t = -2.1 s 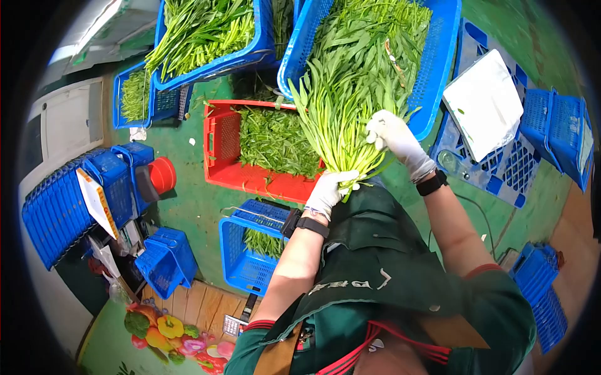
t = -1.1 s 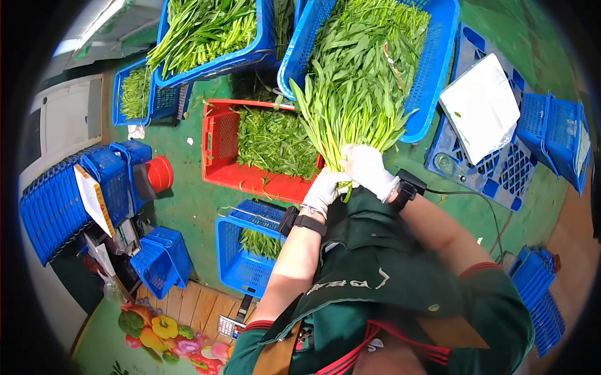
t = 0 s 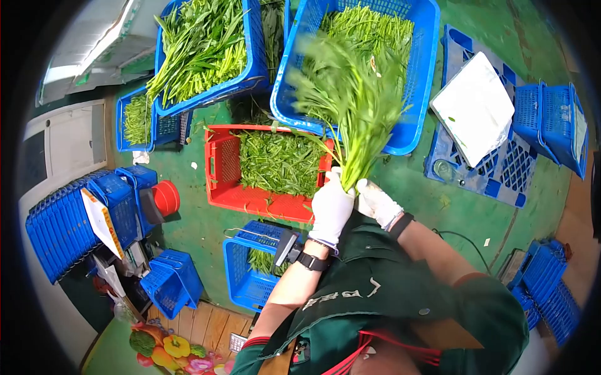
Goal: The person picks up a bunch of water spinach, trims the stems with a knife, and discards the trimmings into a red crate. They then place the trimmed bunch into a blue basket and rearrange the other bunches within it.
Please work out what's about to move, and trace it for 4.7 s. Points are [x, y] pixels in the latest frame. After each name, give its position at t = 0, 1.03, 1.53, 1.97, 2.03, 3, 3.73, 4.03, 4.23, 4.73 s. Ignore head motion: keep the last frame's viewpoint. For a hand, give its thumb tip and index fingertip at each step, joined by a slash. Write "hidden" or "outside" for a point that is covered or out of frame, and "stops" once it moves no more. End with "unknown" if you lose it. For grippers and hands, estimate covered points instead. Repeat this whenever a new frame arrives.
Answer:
bunch of water spinach: [355, 112] [248, 172] [214, 261] [229, 279] [233, 278] [265, 266] [264, 265] [250, 257] stops
left hand: [355, 183]/[342, 177] [306, 223]/[307, 215] [261, 252]/[259, 251] [260, 285]/[258, 278] [258, 293]/[255, 287] [258, 251]/[256, 248] [259, 253]/[259, 249] [258, 267]/[260, 262] [248, 265]/[249, 260] [255, 109]/[259, 103]
right hand: [355, 182]/[344, 169] [289, 228]/[294, 221] [255, 269]/[255, 266] [265, 281]/[262, 278] [265, 283]/[262, 277] [260, 258]/[258, 249] [252, 248]/[253, 246] [241, 271]/[242, 269] [241, 227]/[247, 222] [382, 58]/[385, 61]

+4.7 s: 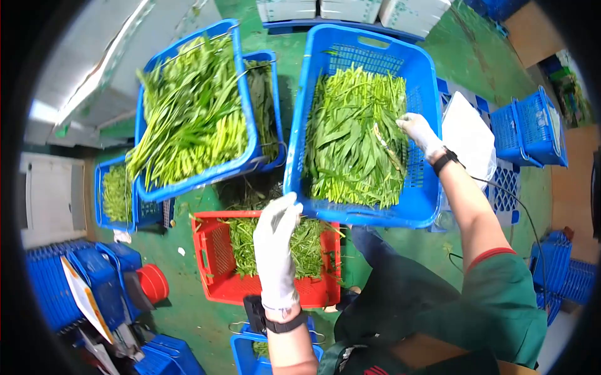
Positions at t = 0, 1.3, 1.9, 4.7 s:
bunch of water spinach: [355, 131] [357, 120] [358, 115] [421, 88]
left hand: [290, 210]/[290, 199] [360, 80]/[334, 79] [354, 79]/[346, 79] [471, 95]/[484, 88]
right hand: [395, 126]/[397, 128] [361, 87]/[371, 82] [370, 87]/[374, 84] [454, 93]/[432, 78]

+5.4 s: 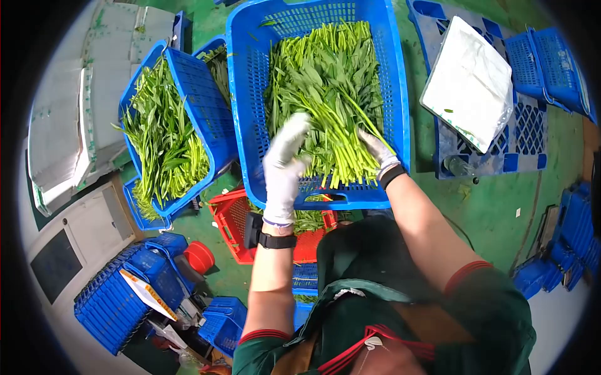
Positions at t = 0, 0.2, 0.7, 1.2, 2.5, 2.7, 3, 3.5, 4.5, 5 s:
bunch of water spinach: [331, 127] [327, 123] [330, 125] [331, 129] [329, 136] [329, 135] [327, 135] [330, 133] [353, 120] [364, 119]
left hand: [310, 158]/[300, 125] [318, 131]/[327, 130] [328, 139]/[334, 137] [324, 141]/[332, 138] [311, 138]/[318, 139] [310, 139]/[316, 138] [312, 140]/[316, 138] [323, 143]/[319, 143] [354, 163]/[336, 151] [369, 163]/[332, 148]
right hand: [355, 130]/[340, 133] [339, 142]/[332, 144] [337, 147]/[337, 144] [361, 133]/[365, 122] [368, 136]/[370, 139] [362, 129]/[363, 131] [354, 122]/[349, 120] [328, 143]/[333, 147] [351, 175]/[348, 155] [367, 161]/[366, 149]

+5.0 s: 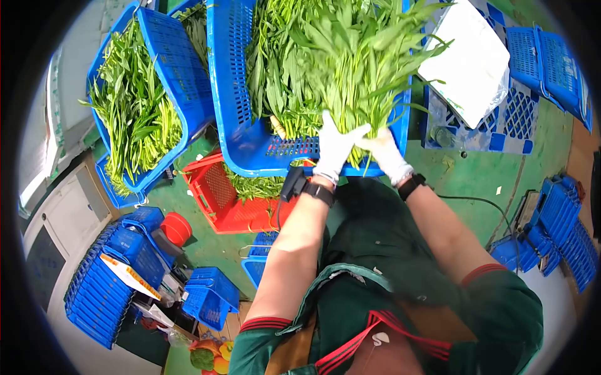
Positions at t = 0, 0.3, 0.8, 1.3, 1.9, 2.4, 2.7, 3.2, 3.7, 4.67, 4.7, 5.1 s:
bunch of water spinach: [362, 80] [363, 83] [360, 87] [350, 74] [354, 72] [357, 78] [360, 79] [222, 215] [207, 353] [182, 272] [184, 273] [189, 285]
left hand: [365, 128]/[323, 108] [367, 131]/[323, 109] [368, 129]/[326, 108] [360, 121]/[324, 103] [362, 125]/[326, 105] [348, 105]/[351, 116] [364, 110]/[366, 103] [274, 252]/[273, 218] [224, 367]/[203, 332] [182, 287]/[170, 264] [182, 287]/[170, 265] [188, 298]/[176, 280]
right hand: [363, 125]/[361, 112] [352, 140]/[358, 116] [356, 145]/[354, 123] [348, 132]/[348, 108] [350, 140]/[349, 118] [356, 133]/[350, 117] [354, 136]/[352, 111] [323, 319]/[276, 259] [258, 369]/[238, 344] [261, 128]/[270, 124] [263, 130]/[271, 125] [268, 126]/[280, 126]

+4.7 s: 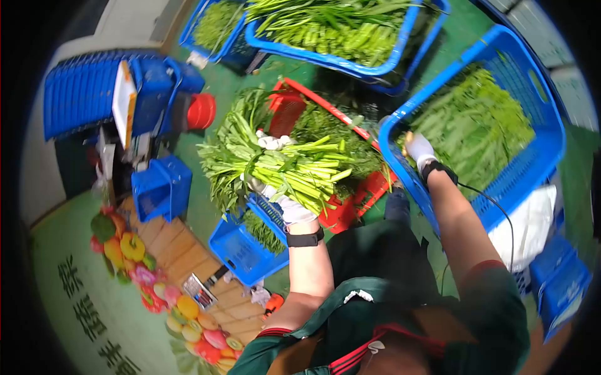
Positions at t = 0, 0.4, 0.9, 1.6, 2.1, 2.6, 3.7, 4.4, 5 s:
bunch of water spinach: [270, 164] [244, 178] [205, 209] [187, 252] [189, 248] [191, 235] [187, 235] [197, 223] [201, 227]
curved knife with wooden handle: [407, 142] [417, 140] [351, 200] [238, 235] [233, 229] [267, 225] [265, 224] [237, 230] [257, 199]
left hand: [249, 174]/[259, 139] [225, 190]/[233, 157] [196, 208]/[199, 185] [177, 251]/[183, 228] [177, 249]/[182, 227] [181, 242]/[183, 220] [187, 244]/[185, 221] [182, 233]/[187, 210] [186, 233]/[191, 214]
right hand: [409, 136]/[414, 139] [413, 138]/[417, 147] [335, 235]/[334, 219] [241, 262]/[234, 250] [228, 257]/[230, 244] [261, 244]/[261, 237] [257, 250]/[255, 244] [235, 243]/[236, 226] [256, 209]/[249, 200]

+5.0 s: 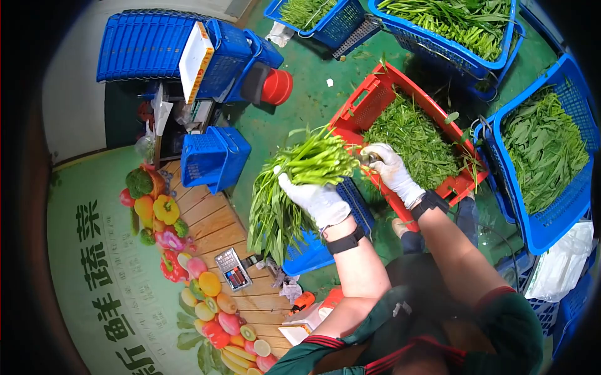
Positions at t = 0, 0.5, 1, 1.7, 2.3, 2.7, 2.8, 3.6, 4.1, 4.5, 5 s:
bunch of water spinach: [300, 169] [299, 171] [301, 167] [352, 158] [383, 188] [304, 219] [281, 239] [177, 299] [137, 289] [129, 316] [128, 314]
curved knife with wooden handle: [366, 158] [374, 150] [365, 176] [554, 162] [533, 185] [533, 185] [533, 185] hidden hidden hidden hidden
left hand: [276, 171]/[290, 150] [273, 180]/[284, 158] [292, 207]/[300, 177] [342, 170]/[361, 145] [411, 251]/[433, 231] [375, 275]/[380, 246] [353, 289]/[362, 256] [194, 308]/[190, 283] [159, 344]/[162, 296] [148, 353]/[127, 304] [136, 328]/[127, 293]
right hand: [370, 166]/[366, 152] [374, 164]/[372, 154] [371, 167]/[359, 189] [545, 179]/[558, 173] [415, 223]/[399, 215] [336, 285]/[318, 240] [319, 294]/[302, 247] [267, 372]/[241, 323] [176, 306]/[162, 267] [189, 349]/[165, 317] [197, 361]/[170, 316]

